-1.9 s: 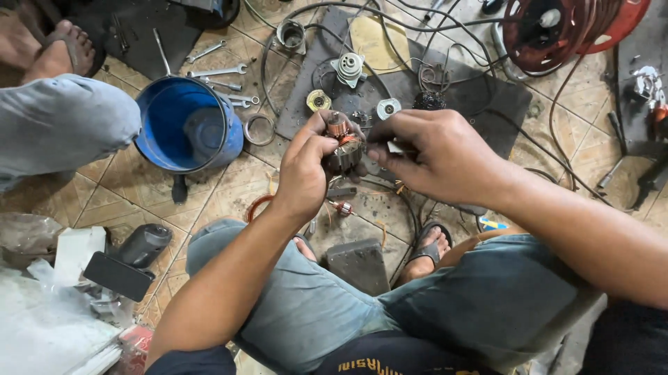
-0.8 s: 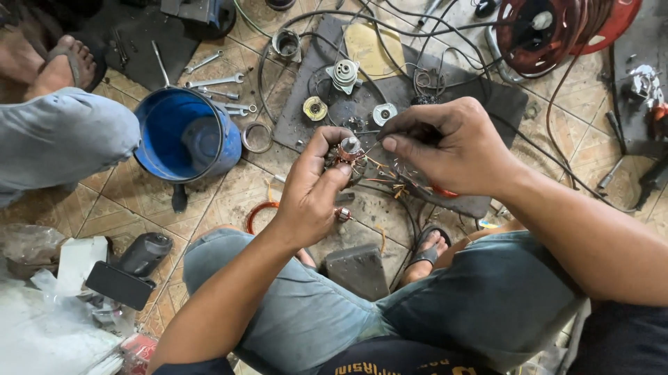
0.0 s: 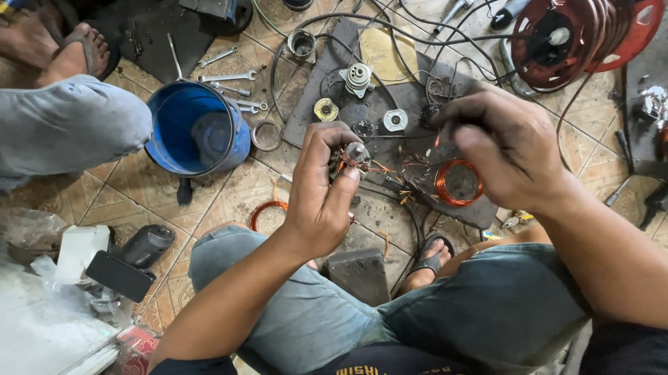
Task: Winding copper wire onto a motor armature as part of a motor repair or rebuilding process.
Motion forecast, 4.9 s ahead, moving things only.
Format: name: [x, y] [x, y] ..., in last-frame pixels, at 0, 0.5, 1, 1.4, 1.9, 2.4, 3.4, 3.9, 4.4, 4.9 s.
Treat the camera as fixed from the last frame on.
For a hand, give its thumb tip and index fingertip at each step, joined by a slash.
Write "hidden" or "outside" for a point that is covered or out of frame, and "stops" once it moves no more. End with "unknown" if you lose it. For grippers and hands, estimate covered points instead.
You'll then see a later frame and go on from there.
motor armature with copper windings: [352, 159] [327, 147] [338, 160] [346, 162] [348, 161] [339, 157] [350, 151] stops
strand of copper wire: [386, 169] [365, 156] [409, 149] [426, 151] [379, 163] [384, 137] [406, 126] [406, 127] [382, 142] hidden
small flat metal blade: [440, 177] [429, 178] [417, 179] [415, 174] hidden hidden [380, 162] [376, 160] [364, 161] [365, 162]
left hand: [352, 173]/[358, 141] [333, 156]/[334, 133] [341, 167]/[347, 141] [347, 170]/[356, 145] [351, 172]/[359, 143] [342, 173]/[343, 134] [352, 171]/[349, 133] [350, 166]/[355, 139] [344, 160]/[348, 134] [345, 162]/[350, 137]
right hand: [469, 136]/[441, 123] [383, 163]/[368, 154] [380, 192]/[367, 154] [369, 194]/[372, 161] [370, 166]/[378, 172] [410, 167]/[366, 152] [380, 177]/[372, 161] [385, 160]/[374, 154] [382, 165]/[372, 152] [379, 168]/[366, 150]

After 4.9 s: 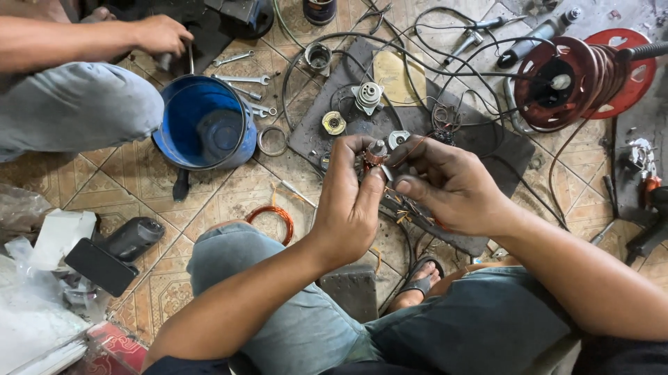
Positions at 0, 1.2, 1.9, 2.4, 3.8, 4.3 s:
motor armature with copper windings: [374, 158] [371, 147] [370, 145] [392, 168] [413, 192] [403, 185]
small flat metal blade: [387, 173] [384, 163] [400, 152] hidden hidden hidden
left hand: [371, 169]/[379, 147] [372, 160]/[379, 139] [371, 157]/[378, 134] [384, 185]/[400, 163] [408, 217]/[420, 185] [396, 204]/[407, 177]
right hand: [401, 179]/[389, 161] [403, 166]/[392, 157] [413, 161]/[395, 152] [419, 155]/[408, 147] [426, 221]/[441, 203] [416, 208]/[427, 189]

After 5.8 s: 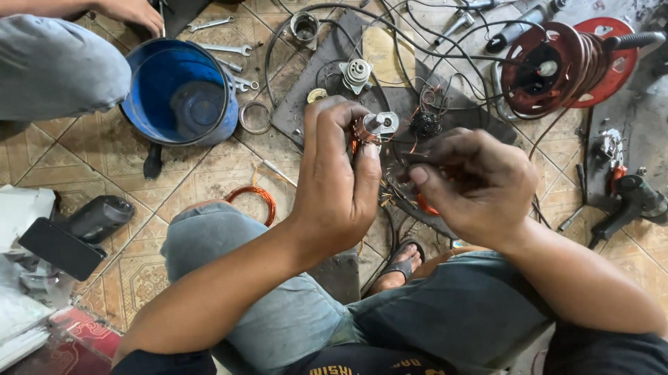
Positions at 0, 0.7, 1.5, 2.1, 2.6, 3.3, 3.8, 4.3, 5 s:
motor armature with copper windings: [365, 131] [378, 140] [377, 141] [379, 143] [379, 142] [380, 146] [379, 144] [386, 168] [396, 183]
strand of copper wire: [412, 154] [404, 150] [412, 149] hidden hidden hidden hidden [427, 145] [468, 163]
left hand: [370, 151]/[367, 107] [381, 158]/[378, 116] [382, 162]/[380, 120] [381, 161]/[379, 121] [379, 159]/[378, 120] [378, 158]/[375, 121] [378, 155]/[377, 119] [387, 177]/[388, 140] [396, 196]/[402, 157]
right hand: [419, 171]/[430, 156] [398, 172]/[426, 173] [406, 175]/[431, 175] [399, 177]/[417, 172] [400, 172]/[414, 166] [398, 174]/[405, 162] [401, 170]/[410, 158] [413, 176]/[401, 169] [411, 200]/[420, 191]

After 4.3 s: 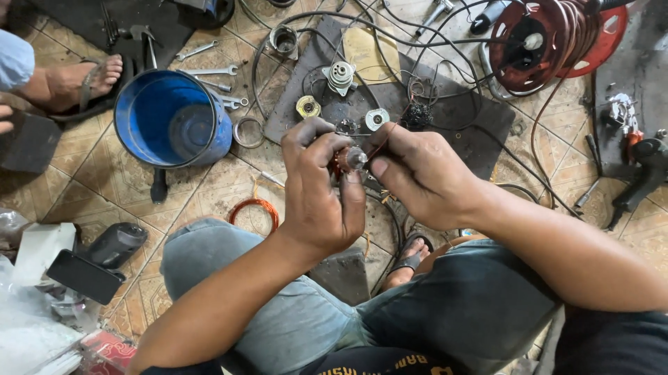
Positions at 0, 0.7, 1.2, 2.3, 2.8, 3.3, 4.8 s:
motor armature with copper windings: [350, 161] [358, 176] [353, 171] [359, 166] [362, 160] [349, 161] [374, 201]
strand of copper wire: [390, 133] [430, 144] [426, 153] [413, 142] [398, 147] [412, 114] [465, 158]
left hand: [354, 170]/[345, 135] [362, 188]/[357, 149] [357, 187]/[354, 147] [357, 176]/[368, 154] [361, 175]/[374, 153] [349, 166]/[358, 142] [370, 189]/[391, 172]
right hand: [382, 165]/[368, 160] [381, 189]/[390, 179] [377, 189]/[387, 175] [386, 183]/[391, 179] [387, 174]/[388, 172] [394, 141]/[384, 130] [401, 200]/[415, 197]

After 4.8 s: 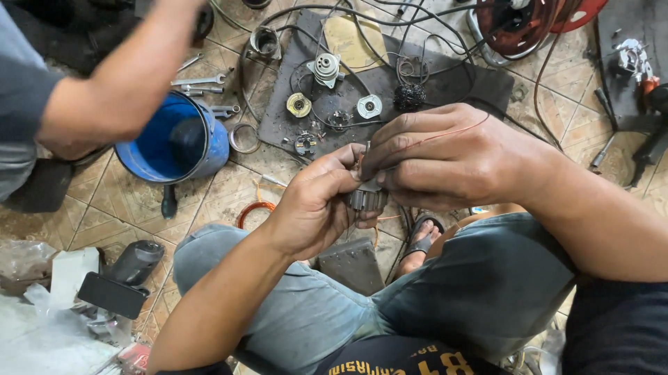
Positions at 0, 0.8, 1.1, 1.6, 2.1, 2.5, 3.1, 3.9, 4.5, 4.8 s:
motor armature with copper windings: [365, 190] [368, 194] [364, 187] [344, 168] [354, 176] [358, 174] [329, 151] [358, 178] [357, 175] [352, 156]
strand of copper wire: [444, 133] [449, 139] [452, 131] [427, 139] [436, 148] [445, 161] [383, 123] [389, 161] [390, 157] [394, 157]
small flat metal blade: hidden hidden hidden hidden hidden hidden [448, 190] [451, 158] [443, 180] hidden
left hand: [359, 179]/[379, 158] [357, 189]/[382, 158] [351, 175]/[372, 150] [348, 173]/[350, 142] [353, 183]/[361, 148] [358, 185]/[369, 152] [329, 165]/[338, 130] [345, 183]/[368, 152] [350, 187]/[369, 164] [350, 170]/[356, 142]
right hand: [384, 186]/[398, 182] [385, 184]/[403, 183] [388, 180]/[404, 175] [385, 181]/[377, 166] [376, 197]/[380, 172] [383, 200]/[389, 180] [412, 206]/[423, 178] [397, 173]/[414, 167] [394, 170]/[408, 164] [382, 165]/[391, 165]

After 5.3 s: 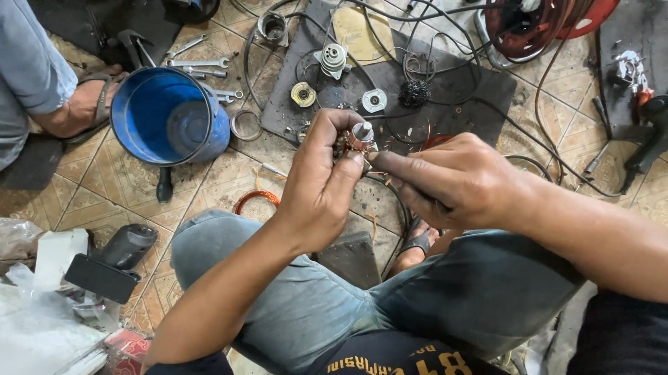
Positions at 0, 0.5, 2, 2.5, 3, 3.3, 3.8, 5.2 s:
motor armature with copper windings: [357, 143] [360, 145] [295, 144] [280, 114] [283, 90] [237, 108] [304, 122] [351, 112]
strand of copper wire: [420, 149] [425, 143] [346, 134] [343, 101] [356, 154] [310, 129] [355, 158] [383, 127]
left hand: [353, 156]/[364, 126] [355, 161]/[369, 130] [287, 162]/[295, 126] [300, 139]/[292, 87] [288, 120]/[287, 64] [246, 120]/[255, 59] [268, 103]/[322, 95] [353, 167]/[346, 88]
right hand: [402, 180]/[376, 159] [412, 188]/[375, 159] [574, 98]/[571, 82] [544, 154]/[547, 149] [464, 36]/[468, 64] [411, 79]/[381, 65] [347, 134]/[334, 120] [392, 142]/[351, 98]

